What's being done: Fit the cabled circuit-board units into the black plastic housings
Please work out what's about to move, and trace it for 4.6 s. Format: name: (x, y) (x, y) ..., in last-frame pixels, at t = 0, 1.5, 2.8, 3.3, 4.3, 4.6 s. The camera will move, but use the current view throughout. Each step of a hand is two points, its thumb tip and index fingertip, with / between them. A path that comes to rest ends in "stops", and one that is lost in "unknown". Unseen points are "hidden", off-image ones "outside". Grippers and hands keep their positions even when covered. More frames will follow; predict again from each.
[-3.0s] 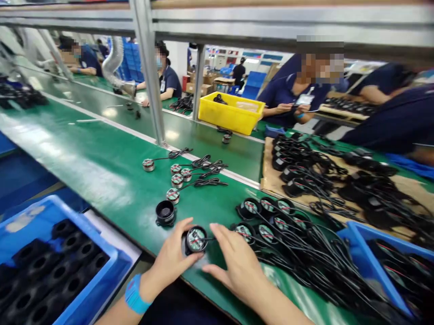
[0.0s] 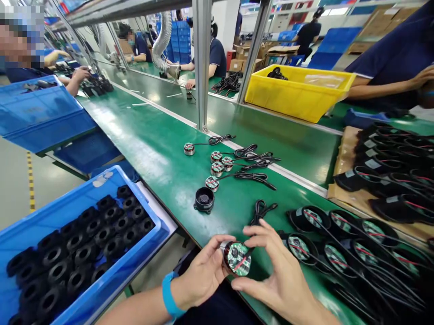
black plastic housing: (204, 200) (221, 229) (216, 240) (205, 237) (204, 229) (203, 229)
cabled circuit-board unit: (237, 258) (260, 243) (217, 242) (203, 242) (200, 236) (198, 234)
left hand: (221, 250)/(233, 241) (224, 245)/(216, 200) (233, 267)/(232, 231) (217, 258)/(213, 220) (215, 244)/(206, 218) (215, 246)/(205, 218)
right hand: (233, 284)/(246, 244) (252, 255)/(261, 227) (233, 259)/(229, 239) (234, 261)/(232, 224) (247, 259)/(241, 244) (249, 258)/(244, 240)

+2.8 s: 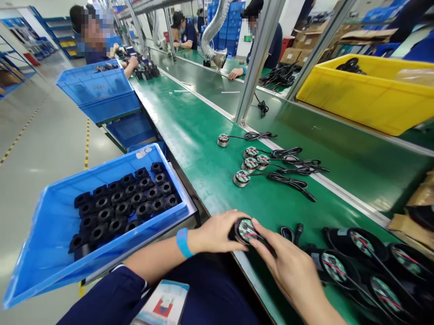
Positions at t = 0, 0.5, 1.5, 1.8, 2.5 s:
black plastic housing: (240, 231) (231, 224) (228, 218) (227, 217) (238, 232)
cabled circuit-board unit: (247, 230) (233, 224) (230, 218) (228, 216) (242, 232)
left hand: (255, 260)/(259, 228) (241, 246)/(242, 211) (238, 234)/(233, 208) (239, 236)/(232, 208) (247, 251)/(247, 220)
right hand: (257, 252)/(256, 233) (254, 256)/(260, 222) (274, 256)/(269, 241) (277, 256)/(273, 238) (266, 265)/(276, 232)

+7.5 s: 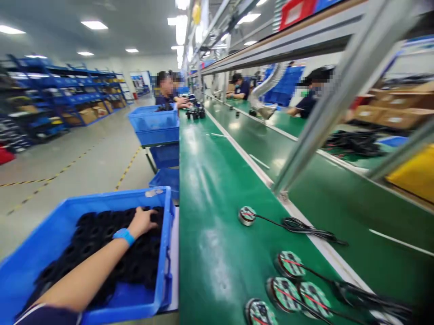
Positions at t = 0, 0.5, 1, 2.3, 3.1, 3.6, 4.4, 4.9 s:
black plastic housing: hidden hidden (207, 238) (211, 223) stops
black plastic housing: hidden hidden (223, 227) (242, 231) stops
black plastic housing: hidden hidden (210, 205) (228, 213) stops
left hand: (154, 223)/(152, 216) (154, 221)/(154, 213) (200, 233)/(219, 222) unknown

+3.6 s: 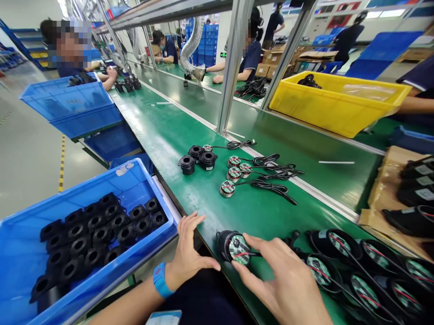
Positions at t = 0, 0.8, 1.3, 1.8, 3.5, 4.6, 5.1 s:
cabled circuit-board unit: (238, 248) (210, 218) (205, 223) (213, 226) (230, 229) (262, 240) (340, 207)
black plastic housing: (229, 246) (208, 221) (206, 224) (211, 227) (228, 231) (258, 240) (334, 210)
left hand: (222, 272)/(203, 218) (211, 231)/(207, 212) (218, 238)/(209, 209) (222, 244)/(211, 213) (232, 245)/(235, 220) (262, 259)/(259, 226) (308, 211)/(327, 198)
right hand: (234, 254)/(239, 236) (257, 250)/(249, 237) (263, 259)/(253, 239) (264, 262)/(254, 240) (315, 312)/(296, 283) unknown

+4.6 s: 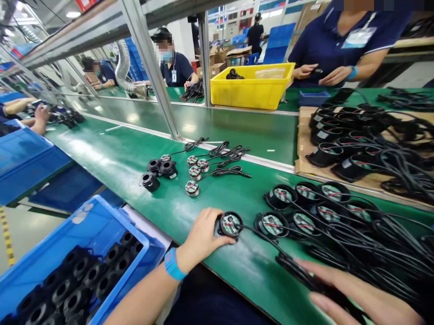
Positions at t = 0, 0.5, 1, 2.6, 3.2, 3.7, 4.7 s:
cabled circuit-board unit: (231, 224) (273, 171) (286, 172) stops
black plastic housing: (229, 226) (271, 174) (283, 175) stops
black plastic housing: (150, 181) (150, 181) hidden (195, 229) (197, 243) (191, 238) (180, 228)
cabled circuit-board unit: (192, 188) (192, 188) (192, 188) (216, 227) (209, 232) (200, 230) (181, 226)
left hand: (235, 241)/(225, 212) (259, 182)/(267, 166) (174, 178)/(165, 165) (177, 226)/(195, 225) (184, 230)/(205, 245) (173, 241)/(170, 217) (191, 238)/(179, 215)

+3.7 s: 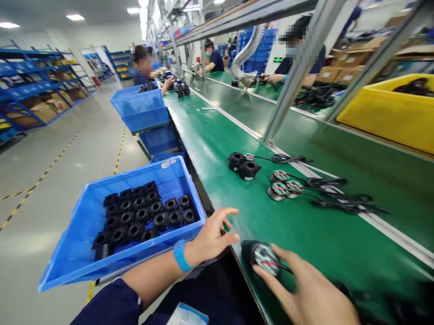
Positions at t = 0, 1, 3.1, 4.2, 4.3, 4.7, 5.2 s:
black plastic housing: (257, 253) (252, 235) outside hidden hidden hidden hidden
black plastic housing: (249, 170) (249, 170) (249, 170) (252, 167) (250, 168) (252, 216) (250, 217)
cabled circuit-board unit: (272, 254) (253, 234) (311, 324) hidden hidden hidden hidden
cabled circuit-board unit: (277, 190) (277, 190) (277, 190) (277, 190) (277, 190) (279, 185) (284, 241)
left hand: (243, 242)/(239, 215) (261, 254)/(253, 221) outside/(327, 304) (255, 174)/(254, 161) (251, 177)/(250, 169) (246, 206)/(240, 212) (239, 207)/(238, 204)

